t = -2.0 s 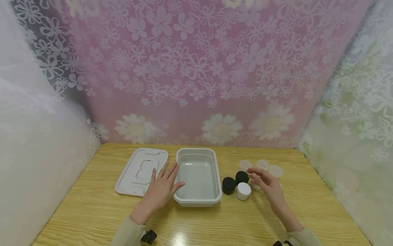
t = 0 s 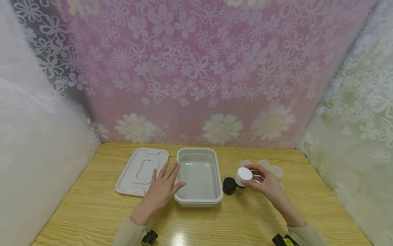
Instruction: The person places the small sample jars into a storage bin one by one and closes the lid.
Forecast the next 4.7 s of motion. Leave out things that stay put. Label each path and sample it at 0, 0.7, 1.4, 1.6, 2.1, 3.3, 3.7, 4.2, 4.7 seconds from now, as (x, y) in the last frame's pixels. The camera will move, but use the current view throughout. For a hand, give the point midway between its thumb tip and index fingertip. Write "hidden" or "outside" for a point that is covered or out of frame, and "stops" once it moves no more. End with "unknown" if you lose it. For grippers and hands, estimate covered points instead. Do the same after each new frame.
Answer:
white sample jar: (244, 176) (217, 168) (191, 179) (189, 184) (186, 190) (186, 193) stops
right hand: (247, 173) (220, 166) (194, 177) (193, 182) (189, 188) (201, 168) (219, 162) (233, 170) (233, 180)

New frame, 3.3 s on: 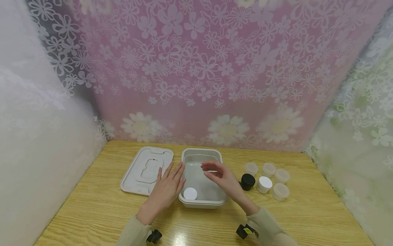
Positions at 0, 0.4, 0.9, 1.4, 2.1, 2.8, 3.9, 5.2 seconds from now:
black sample jar: (235, 187) (235, 187) (235, 187) (235, 187) (233, 190) (238, 178) (205, 168) (192, 182)
right hand: (207, 169) (225, 163) (238, 172) (238, 182) (237, 188) (242, 176) (210, 166) (197, 181)

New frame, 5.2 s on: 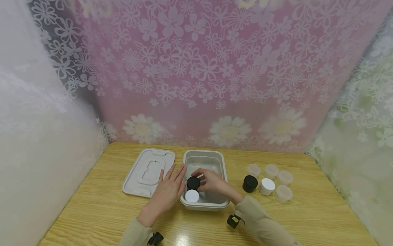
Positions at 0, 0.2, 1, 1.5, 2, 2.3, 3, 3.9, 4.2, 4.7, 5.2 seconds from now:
black sample jar: (250, 183) (250, 183) (250, 183) (250, 183) (250, 183) (250, 183) (244, 187) (240, 171) (231, 163) (212, 160) (201, 167)
right hand: (199, 183) (198, 183) (211, 166) (233, 164) (250, 170) (250, 174) (246, 184) (243, 168) (235, 162) (216, 158) (204, 166)

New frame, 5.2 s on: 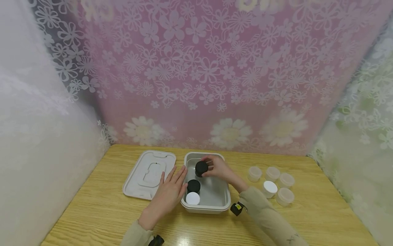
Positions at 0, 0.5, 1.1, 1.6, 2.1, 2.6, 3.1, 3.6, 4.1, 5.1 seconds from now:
black sample jar: (201, 169) (198, 175) stops
white sample jar: (270, 189) (270, 189) (270, 189) (270, 189) (270, 189) (270, 189) (270, 189) (269, 190) (260, 191) (252, 177)
right hand: (205, 168) (202, 174) (201, 174) (206, 166) (221, 162) (250, 165) (271, 175) (271, 183) (263, 187) (254, 174)

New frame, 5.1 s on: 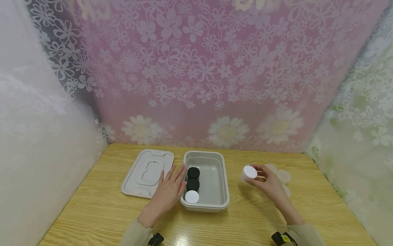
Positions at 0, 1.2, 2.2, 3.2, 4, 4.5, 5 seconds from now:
white sample jar: (249, 174) (208, 160) (201, 164) (198, 164) (194, 163) stops
right hand: (252, 171) (213, 159) (204, 163) (204, 163) (206, 157) (226, 159) (261, 166)

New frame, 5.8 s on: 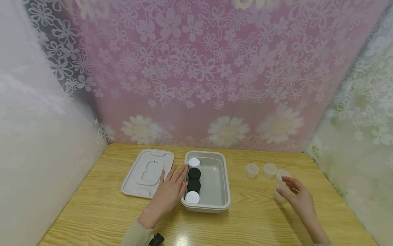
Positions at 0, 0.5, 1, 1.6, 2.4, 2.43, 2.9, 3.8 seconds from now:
translucent sample jar: (281, 193) (279, 193) (267, 179) (243, 169) (219, 175) (218, 175) (210, 185) (209, 198)
right hand: (282, 182) (280, 187) (268, 176) (245, 167) (221, 173) (220, 174) (214, 184) (214, 199)

